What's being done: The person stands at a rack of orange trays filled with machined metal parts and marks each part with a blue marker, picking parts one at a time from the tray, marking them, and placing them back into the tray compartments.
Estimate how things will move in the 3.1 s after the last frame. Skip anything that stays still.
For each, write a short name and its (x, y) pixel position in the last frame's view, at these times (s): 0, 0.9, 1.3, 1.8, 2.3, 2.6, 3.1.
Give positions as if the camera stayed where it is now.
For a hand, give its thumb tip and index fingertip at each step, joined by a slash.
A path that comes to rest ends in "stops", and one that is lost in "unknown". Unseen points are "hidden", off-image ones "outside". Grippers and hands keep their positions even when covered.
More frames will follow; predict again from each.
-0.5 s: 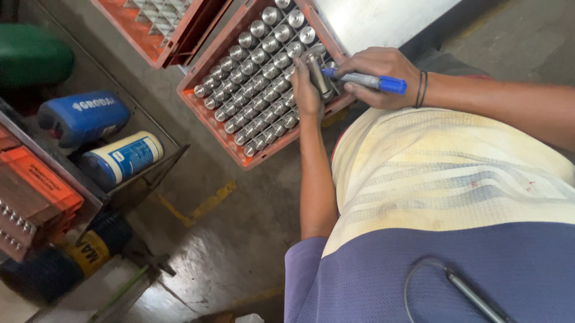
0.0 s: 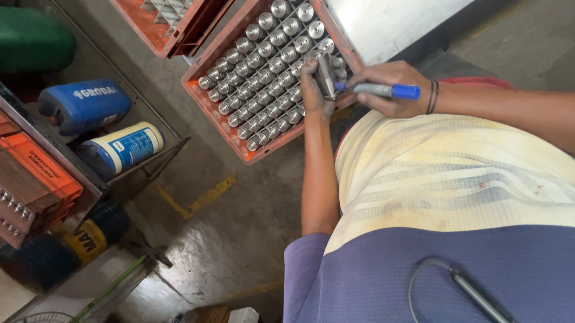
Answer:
blue marker: (379, 90) (384, 74) (364, 101) (370, 96) (376, 78) (379, 74) (360, 107)
machined metal cylinder: (326, 76) hidden hidden hidden (335, 90) stops
machined metal cylinder: hidden (310, 94) (317, 72) (320, 85) (322, 97) (322, 97) hidden
machined metal cylinder: hidden hidden hidden hidden (306, 100) (308, 103) (313, 82)
left hand: (314, 61)/(327, 55) (315, 95)/(301, 91) (296, 59)/(321, 54) (313, 68)/(317, 59) (321, 96)/(311, 98) (317, 108)/(304, 97) (292, 71)/(311, 62)
right hand: (361, 98)/(354, 89) (364, 81)/(357, 71) (350, 104)/(341, 95) (354, 103)/(347, 94) (358, 84)/(350, 74) (358, 80)/(351, 69) (347, 111)/(336, 103)

